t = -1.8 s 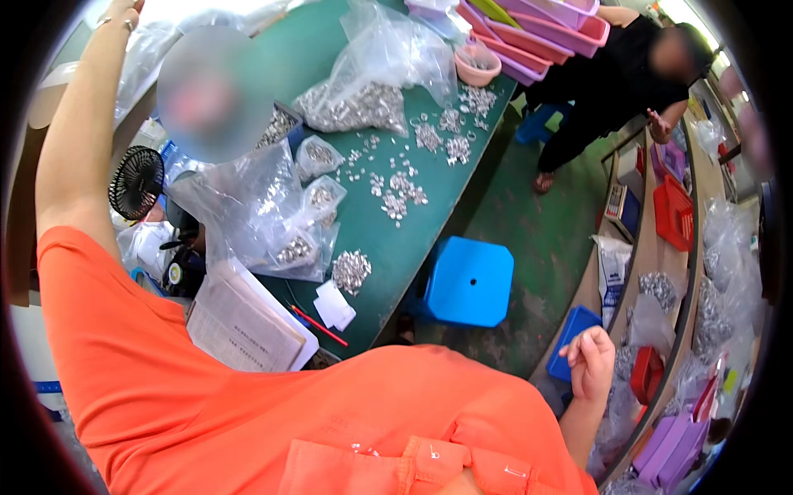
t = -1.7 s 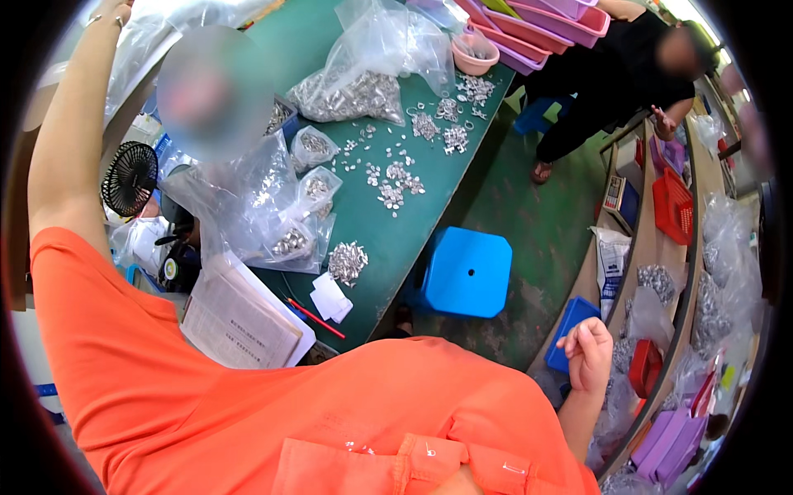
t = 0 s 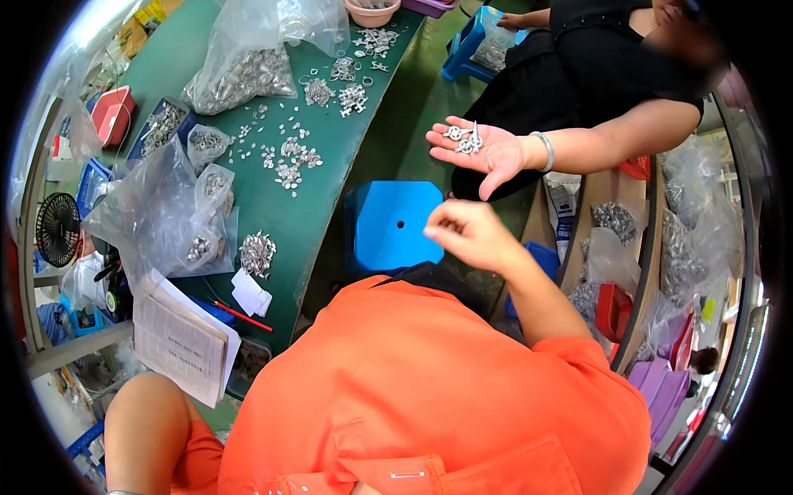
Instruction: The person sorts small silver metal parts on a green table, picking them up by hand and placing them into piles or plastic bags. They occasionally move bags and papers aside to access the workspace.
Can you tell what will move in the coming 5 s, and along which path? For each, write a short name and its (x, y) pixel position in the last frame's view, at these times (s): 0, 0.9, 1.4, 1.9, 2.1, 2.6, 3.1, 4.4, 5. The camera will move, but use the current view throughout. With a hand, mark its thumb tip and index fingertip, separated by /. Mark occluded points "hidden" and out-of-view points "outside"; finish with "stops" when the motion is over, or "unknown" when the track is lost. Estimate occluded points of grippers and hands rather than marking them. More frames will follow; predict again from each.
silver pointed pendant with round head: (456, 132) (464, 148) (489, 124) (344, 247) (342, 250) (336, 255) (340, 250) (241, 255) (263, 233)
silver pointed pendant with round head: (472, 139) (465, 148) (492, 123) (347, 243) (349, 234) (364, 223) (356, 259) (253, 251) (283, 229)
silver pointed pendant with round head: (467, 146) (482, 133) (491, 126) (359, 255) (366, 255) (381, 226) (371, 255) (265, 251) (296, 226)
right hand: (434, 224)/(436, 222) (471, 211)/(435, 144) (483, 131)/(483, 119) (350, 249)/(339, 232) (349, 247)/(339, 229) (365, 213)/(360, 212) (349, 246)/(340, 241) (239, 243)/(233, 245) (267, 215)/(264, 214)

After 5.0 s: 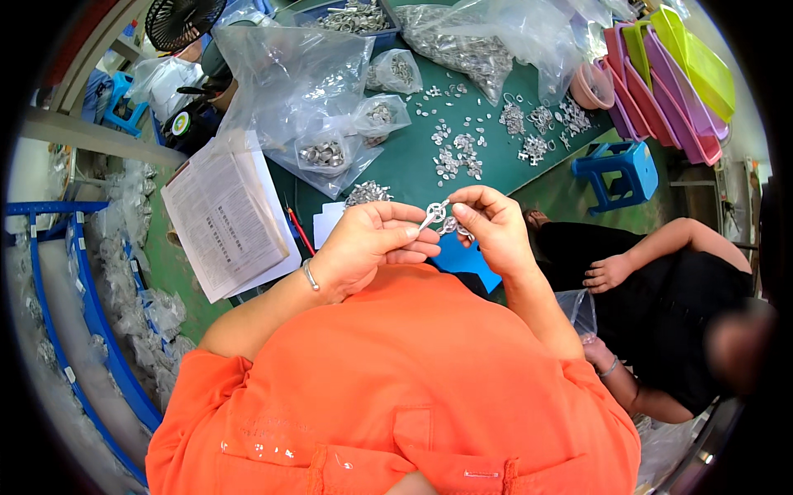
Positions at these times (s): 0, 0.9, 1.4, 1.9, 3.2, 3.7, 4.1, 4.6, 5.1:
silver pointed pendant with round head: (434, 214) (420, 84) hidden hidden hidden hidden hidden hidden hidden
silver pointed pendant with round head: (452, 225) (491, 231) (483, 213) (465, 197) (461, 194) (457, 194) (461, 194) (462, 197) (455, 189)
silver pointed pendant with round head: (465, 233) (500, 242) (494, 227) (481, 227) (481, 226) (475, 227) (471, 229) (471, 226) (484, 208)
left hand: (415, 227)/(423, 217) (408, 92)/(414, 87) (467, 189)/(465, 175) (451, 185)/(458, 182) (448, 178)/(447, 186) (448, 175)/(441, 190) (448, 184)/(446, 187) (451, 185)/(448, 190) (440, 177)/(437, 182)
right hand: (454, 205)/(449, 200) (501, 218)/(499, 215) (497, 205)/(494, 200) (481, 205)/(480, 198) (478, 203)/(474, 197) (464, 205)/(465, 198) (469, 206)/(462, 198) (469, 208)/(461, 200) (482, 211)/(489, 178)

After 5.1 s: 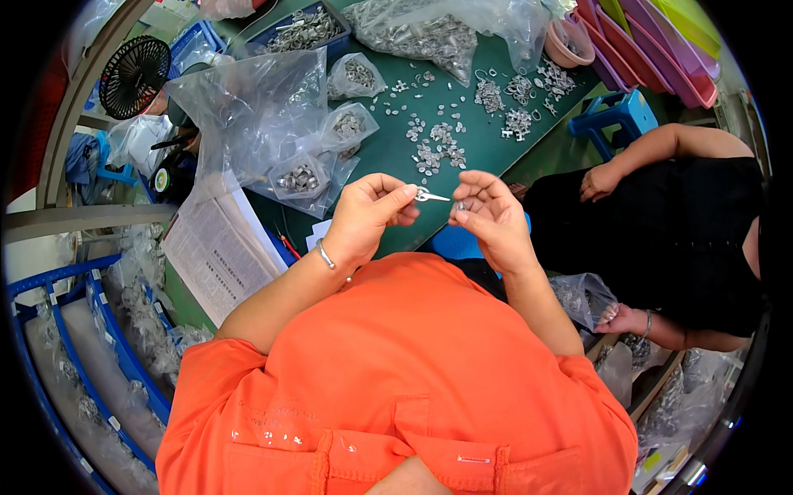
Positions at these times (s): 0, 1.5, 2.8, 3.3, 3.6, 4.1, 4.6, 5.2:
silver pointed pendant with round head: (428, 194) (428, 238) hidden hidden hidden hidden hidden hidden
left hand: (408, 186)/(408, 191) (431, 213)/(431, 220) (342, 82)/(354, 83) (318, 151)/(322, 148) (279, 191)/(281, 186) (281, 228)/(283, 222) (281, 228)/(284, 222) (307, 238)/(307, 233)
right hand: (459, 213)/(462, 175) (453, 205)/(454, 183) (468, 187)/(460, 181) (462, 181)/(455, 177) (418, 146)/(411, 143) (386, 90)/(391, 79) (367, 75)/(374, 74) (335, 55)/(324, 56)

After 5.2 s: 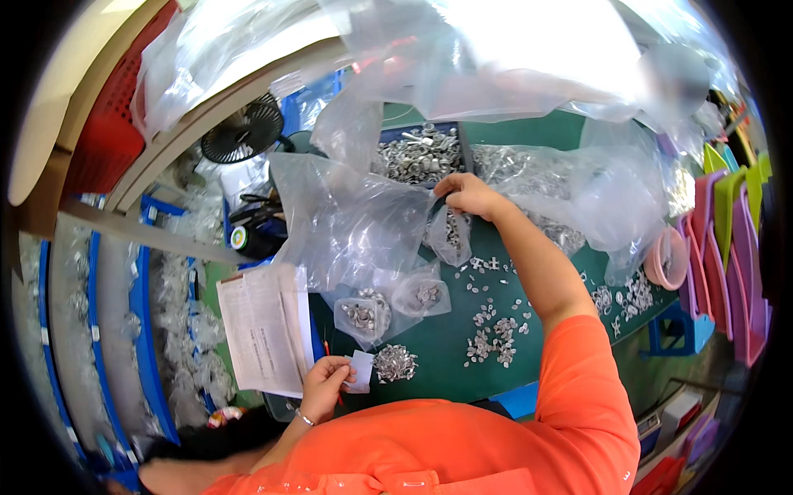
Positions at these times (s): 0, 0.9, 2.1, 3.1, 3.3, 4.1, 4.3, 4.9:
left hand: (345, 368)/(348, 362) (465, 348)/(460, 322) (470, 349)/(465, 322) (375, 333)/(383, 330) (358, 331)/(364, 329) (375, 343)/(377, 332) (381, 348)/(384, 341) (376, 338)/(380, 332)
right hand: (448, 201)/(438, 194) (459, 158)/(462, 156) (451, 89)/(457, 82) (556, 387)/(558, 381) (538, 393)/(542, 387) (562, 327)/(590, 317) (564, 328)/(583, 323) (567, 325)/(577, 320)

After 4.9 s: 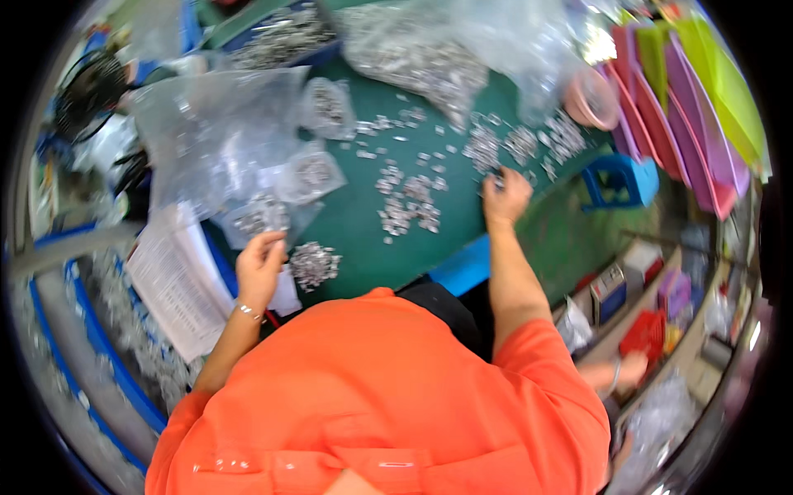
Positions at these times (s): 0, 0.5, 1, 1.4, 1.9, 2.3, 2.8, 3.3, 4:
bunch of silver cross-shaped parts: (498, 181) (505, 186) (530, 191) (397, 212) (378, 224) (387, 227) (349, 220) (279, 251) (298, 315)
left hand: (280, 244)/(283, 236) (288, 242)/(291, 236) (353, 216)/(364, 218) (378, 182)/(411, 188) (369, 193)/(382, 196) (373, 198)/(392, 201) (336, 183)/(354, 182) (267, 213)/(279, 206) (294, 263)/(324, 262)
right hand: (492, 177)/(502, 169) (497, 178)/(500, 175) (516, 179)/(526, 176) (368, 228)/(378, 203) (480, 190)/(490, 191) (419, 193)/(424, 197) (364, 162)/(366, 159) unknown

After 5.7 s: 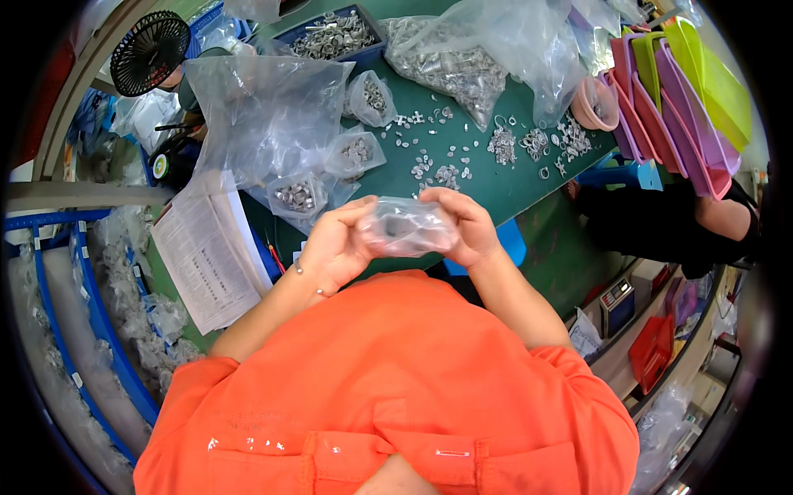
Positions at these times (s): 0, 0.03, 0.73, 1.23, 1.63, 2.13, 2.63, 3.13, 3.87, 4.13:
bunch of silver cross-shaped parts: (396, 228) (391, 227) (314, 254) (335, 244) (405, 159) (417, 111) stops
small clear plastic bag: (406, 228) (400, 226) (320, 241) (344, 230) (409, 152) (425, 103) stops
pile of small oval silver parts: (441, 174) (441, 174) (431, 195) (427, 201) (430, 194) (426, 189) (431, 189) stops
silver metal ring: (544, 173) (544, 173) (544, 173) (544, 173) (544, 173) (544, 173) (544, 173) (544, 173) (545, 196) (531, 178)
left hand: (366, 197)/(381, 199) (362, 194)/(376, 196) (263, 237)/(285, 225) (297, 218)/(314, 209) (375, 133)/(389, 128) (400, 124)/(378, 114) (397, 226)/(391, 205) (407, 276)/(421, 249) (392, 274)/(396, 257) (376, 262)/(377, 248)
right hand: (446, 189)/(422, 189) (447, 182)/(422, 187) (409, 164)/(399, 158) (416, 180)/(408, 178) (441, 171)/(438, 158) (446, 175)/(445, 158) (466, 188)/(468, 172) (537, 209)/(547, 197) (544, 194)/(549, 191) (529, 176)/(530, 169)

